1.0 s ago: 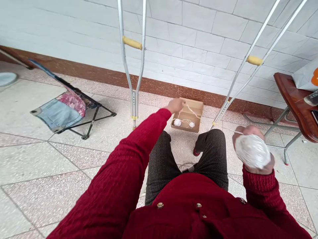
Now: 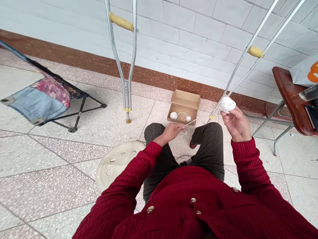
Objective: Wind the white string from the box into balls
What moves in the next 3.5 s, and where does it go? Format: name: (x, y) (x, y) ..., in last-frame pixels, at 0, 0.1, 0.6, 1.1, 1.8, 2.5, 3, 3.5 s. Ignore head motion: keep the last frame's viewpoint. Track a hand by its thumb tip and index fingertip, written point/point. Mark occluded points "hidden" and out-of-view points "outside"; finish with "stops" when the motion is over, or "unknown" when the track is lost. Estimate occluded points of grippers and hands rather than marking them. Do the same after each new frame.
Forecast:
large white string ball: (227, 105) (222, 107) (213, 109) (200, 116) (204, 107) (198, 116) (211, 103) (215, 101)
left hand: (185, 127)/(186, 130) (181, 123)/(182, 124) (203, 120)/(202, 127) (193, 126)/(191, 133) (193, 126)/(192, 133) (194, 122)/(192, 128) (188, 119)/(190, 121) (188, 124)/(188, 125)
right hand: (226, 110)/(227, 103) (223, 112)/(224, 105) (212, 114)/(213, 107) (199, 120)/(201, 112) (202, 112)/(206, 106) (200, 120)/(199, 109) (211, 107)/(212, 102) (215, 106)/(215, 98)

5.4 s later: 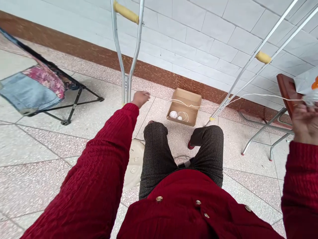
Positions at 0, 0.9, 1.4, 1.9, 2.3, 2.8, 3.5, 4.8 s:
large white string ball: (312, 98) (275, 69) (256, 74) (233, 81) (213, 87) (199, 112) (203, 108) (200, 118)
left hand: (150, 98)/(151, 97) (176, 109)/(174, 113) (154, 43)/(145, 51) (174, 103)/(177, 101) (206, 91)/(211, 96) unknown
right hand: (304, 101)/outside (271, 73)/(278, 73) unknown

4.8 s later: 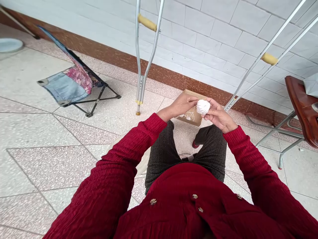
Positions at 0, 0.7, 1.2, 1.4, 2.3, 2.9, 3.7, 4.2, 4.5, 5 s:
large white string ball: (203, 107) (231, 89) (285, 70) (285, 72) (228, 81) (234, 81) (204, 110) (208, 104) (210, 103) (209, 112)
left hand: (200, 102)/(201, 107) (196, 108)/(196, 113) (187, 104)/(185, 106) (186, 91)/(188, 90) (210, 108)/(207, 114) (195, 106)/(197, 103) (203, 106)/(198, 111) (200, 111)/(197, 118) (203, 115)/(201, 121) (203, 109)/(204, 110)
right hand: (205, 112)/(202, 101) (232, 92)/(231, 84) (285, 80)/(289, 63) (279, 84)/(279, 63) (230, 84)/(233, 80) (234, 83)/(237, 81) (204, 114)/(207, 107) (208, 107)/(208, 103) (208, 106)/(211, 101) (210, 116)/(205, 105)

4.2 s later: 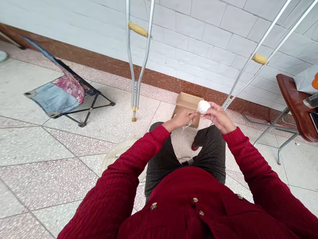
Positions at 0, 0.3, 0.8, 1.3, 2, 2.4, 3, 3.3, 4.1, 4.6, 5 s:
large white string ball: (204, 107) (206, 105) (205, 114) (208, 108) (212, 108) (225, 106) (252, 95) (289, 73) (253, 58) (267, 61) (273, 68)
left hand: (197, 114)/(194, 121) (200, 118)/(198, 124) (200, 112)/(201, 113) (198, 117)/(198, 116) (200, 117)/(199, 120) (175, 104)/(177, 108) (153, 102)/(155, 102) (146, 97)/(149, 97) (189, 110)/(191, 106) (200, 115)/(200, 118) (191, 119)/(191, 121)
right hand: (204, 110)/(204, 105) (205, 109)/(207, 103) (207, 119)/(201, 108) (209, 111)/(207, 102) (213, 110)/(211, 102) (225, 108)/(226, 105) (253, 97)/(254, 95) (287, 79)/(287, 76) (254, 64)/(259, 62) (267, 68)/(275, 67) (273, 75)/(273, 73)

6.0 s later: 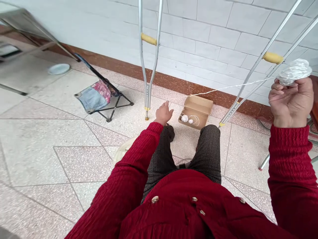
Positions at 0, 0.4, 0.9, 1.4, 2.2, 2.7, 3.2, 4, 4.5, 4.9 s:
large white string ball: (294, 72) (289, 121) (290, 134) (295, 102) (311, 86) (204, 97) (200, 105) (195, 115) (188, 120) (196, 105)
left hand: (174, 111)/(170, 103) (156, 91)/(155, 88) (162, 107)/(157, 98) (163, 115)/(167, 107) (165, 113)/(166, 113) (206, 108)/(210, 104) (190, 112)/(188, 116) (188, 120)/(186, 126) (185, 118)/(185, 123) (185, 126)/(187, 129)
right hand: (296, 78)/(298, 79) (288, 130)/(295, 129) (291, 140)/(297, 143) (296, 109)/(300, 107) (306, 94)/(308, 91) (203, 102)/(205, 94) unknown

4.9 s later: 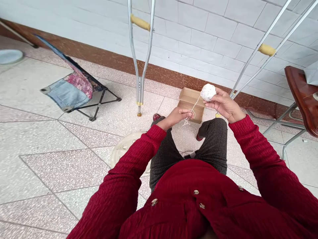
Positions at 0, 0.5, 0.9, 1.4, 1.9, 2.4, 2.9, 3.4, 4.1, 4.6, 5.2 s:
large white string ball: (208, 92) (225, 81) (243, 81) (225, 83) (225, 79) (226, 76) (232, 78) (224, 82) (199, 120) (207, 95) (197, 118)
left hand: (193, 115)/(194, 118) (190, 117)/(192, 118) (182, 110)/(182, 114) (202, 117)/(201, 123) (187, 108)/(190, 108) (206, 117)/(205, 122) (197, 116)/(199, 121) (198, 130)/(196, 137) (187, 95)/(187, 102) (201, 117)/(200, 122) (196, 110)/(191, 116)
right hand: (208, 98)/(206, 90) (224, 84)/(221, 82) (241, 80)/(242, 81) (227, 80)/(227, 83) unknown

